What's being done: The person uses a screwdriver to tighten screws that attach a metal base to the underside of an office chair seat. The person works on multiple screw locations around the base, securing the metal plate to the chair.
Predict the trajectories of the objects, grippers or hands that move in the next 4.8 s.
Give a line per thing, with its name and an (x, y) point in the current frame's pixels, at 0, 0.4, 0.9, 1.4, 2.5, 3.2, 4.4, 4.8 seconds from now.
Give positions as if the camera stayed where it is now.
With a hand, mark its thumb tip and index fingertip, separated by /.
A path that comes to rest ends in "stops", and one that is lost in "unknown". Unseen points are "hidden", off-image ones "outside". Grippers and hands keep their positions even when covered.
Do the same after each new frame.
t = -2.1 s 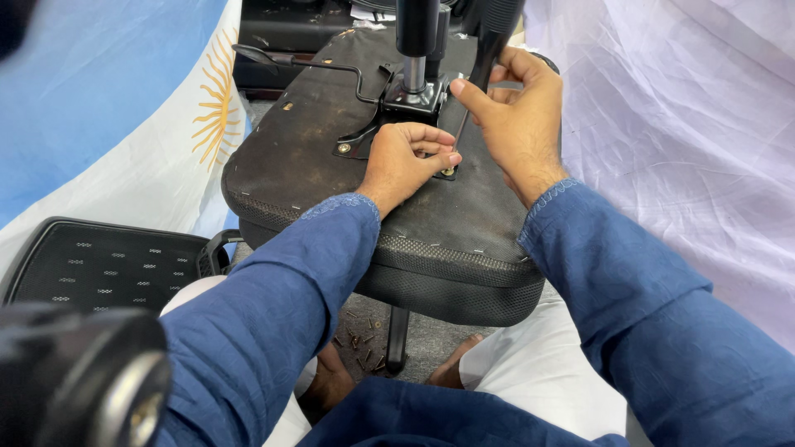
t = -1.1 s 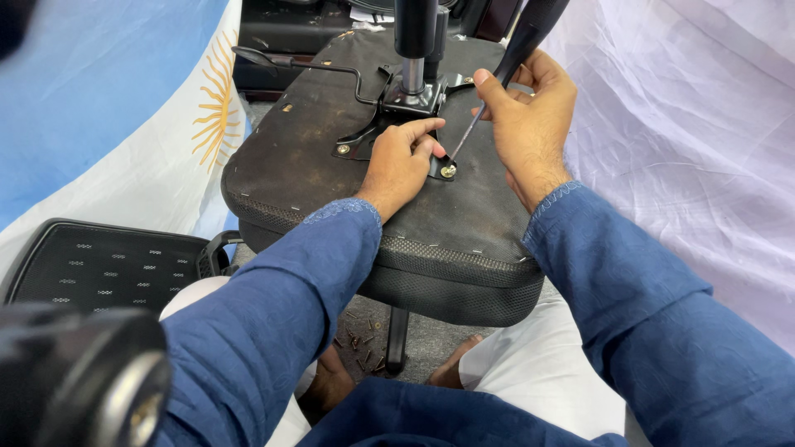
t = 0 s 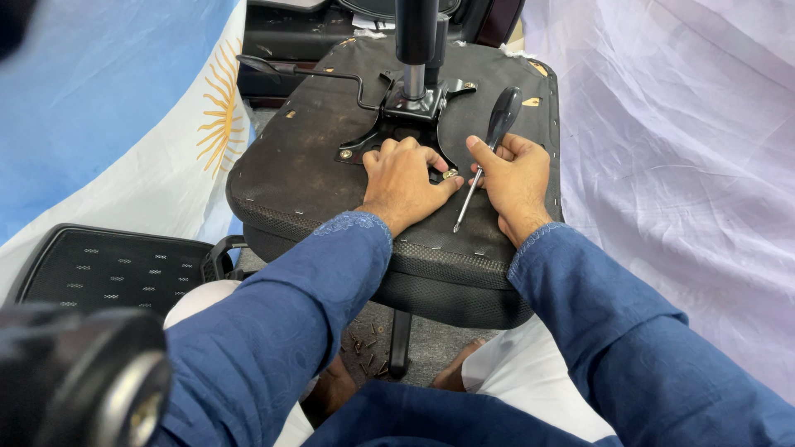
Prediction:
black-handled screwdriver: (489, 149) (487, 153) (476, 162) (450, 164) (450, 147) (426, 102) (417, 99) (413, 96)
black office chair seat with metal base: (399, 174) (399, 174) (405, 175) (414, 178) (419, 173) (425, 183) stops
brass screw with washer: (450, 174) (451, 175) (411, 191) (406, 196) (406, 196) hidden hidden hidden
left hand: (461, 187)/(441, 177) (458, 186)/(445, 177) (413, 199)/(410, 192) (358, 167)/(348, 156) (397, 208)/(363, 171) (398, 194)/(399, 183) (411, 172)/(412, 162) (412, 170)/(410, 160)
right hand: (471, 140)/(477, 147) (468, 143)/(474, 149) (457, 157)/(466, 150) (434, 161)/(446, 144) (451, 135)/(442, 134) (417, 122)/(415, 85) (395, 123)/(400, 96) (391, 125)/(393, 101)

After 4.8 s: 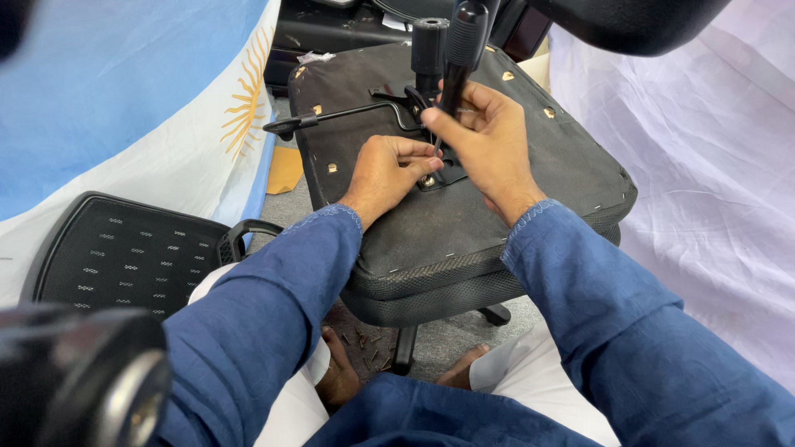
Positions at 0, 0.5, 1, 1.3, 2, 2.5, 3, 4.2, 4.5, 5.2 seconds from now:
black-handled screwdriver: (452, 87) (458, 96) (453, 91) (453, 91) (468, 92) (456, 91) (466, 95) (460, 93) stops
right hand: (428, 114)/(431, 91) (437, 123)/(443, 110) (437, 108)/(438, 88) (438, 114)/(446, 81) (450, 108)/(455, 76) (432, 124)/(443, 102) (437, 115)/(450, 99) (442, 107)/(447, 75) (437, 115)/(441, 101) (437, 119)/(441, 104)

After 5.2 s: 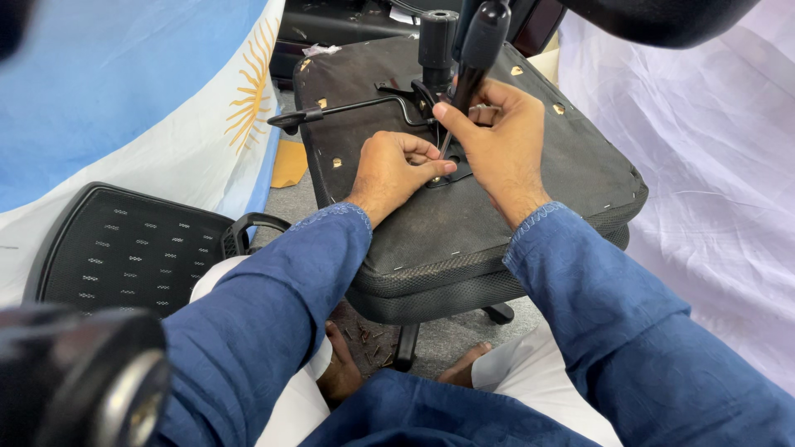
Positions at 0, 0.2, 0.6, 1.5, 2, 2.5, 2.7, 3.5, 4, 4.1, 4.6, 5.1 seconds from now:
black-handled screwdriver: (466, 87) (463, 84) (482, 85) (470, 83) (469, 82) (474, 87) (469, 82) (481, 93) (485, 93) (489, 92) (489, 95) (505, 129)
left hand: (447, 169)/(435, 160) (450, 161)/(446, 153) (448, 154)/(451, 146) (442, 156)/(448, 145) (444, 159)/(445, 146) (442, 161)/(440, 149) (442, 160)/(442, 140) (445, 166)/(441, 147) (447, 164)/(445, 153) (445, 166)/(441, 155) (444, 182)/(438, 147) (433, 181)/(438, 175)
right hand: (444, 113)/(449, 98) (451, 103)/(450, 76) (463, 101)/(464, 80) (460, 100)/(462, 65) (452, 98)/(458, 68) (449, 106)/(461, 71) (456, 106)/(472, 51) (458, 103)/(469, 81) (464, 103)/(468, 86) (460, 102)/(474, 82) (460, 105)/(472, 92) (488, 117)/(497, 116)

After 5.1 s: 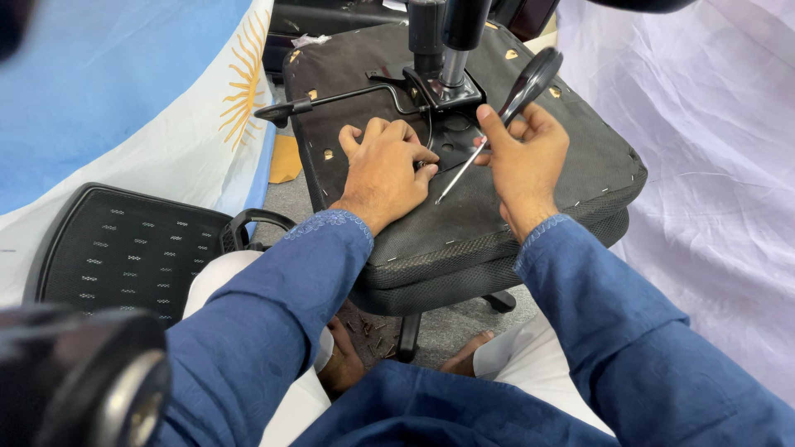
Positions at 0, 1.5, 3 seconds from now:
black-handled screwdriver: (502, 119) (501, 142) (504, 182)
left hand: (430, 173)/(435, 167) (445, 200)/(434, 188) (383, 157)/(392, 140)
right hand: (484, 107)/(493, 105) (489, 119)/(491, 130) (489, 169)/(497, 170)

